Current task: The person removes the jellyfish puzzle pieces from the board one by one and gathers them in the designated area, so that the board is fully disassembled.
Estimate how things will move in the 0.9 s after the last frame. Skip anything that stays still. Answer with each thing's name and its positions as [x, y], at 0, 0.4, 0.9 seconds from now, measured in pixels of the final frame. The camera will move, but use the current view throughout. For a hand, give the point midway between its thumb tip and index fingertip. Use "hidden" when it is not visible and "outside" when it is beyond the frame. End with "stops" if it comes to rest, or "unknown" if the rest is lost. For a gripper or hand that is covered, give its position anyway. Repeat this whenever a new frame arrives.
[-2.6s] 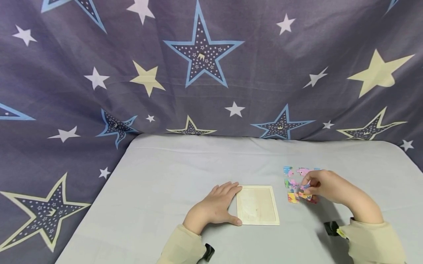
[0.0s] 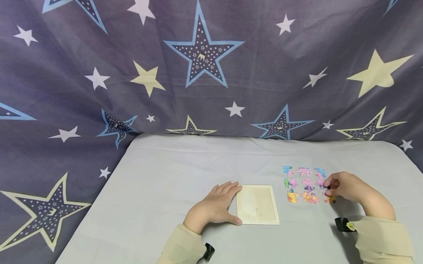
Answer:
right hand: [320, 190] [320, 188] [310, 181]

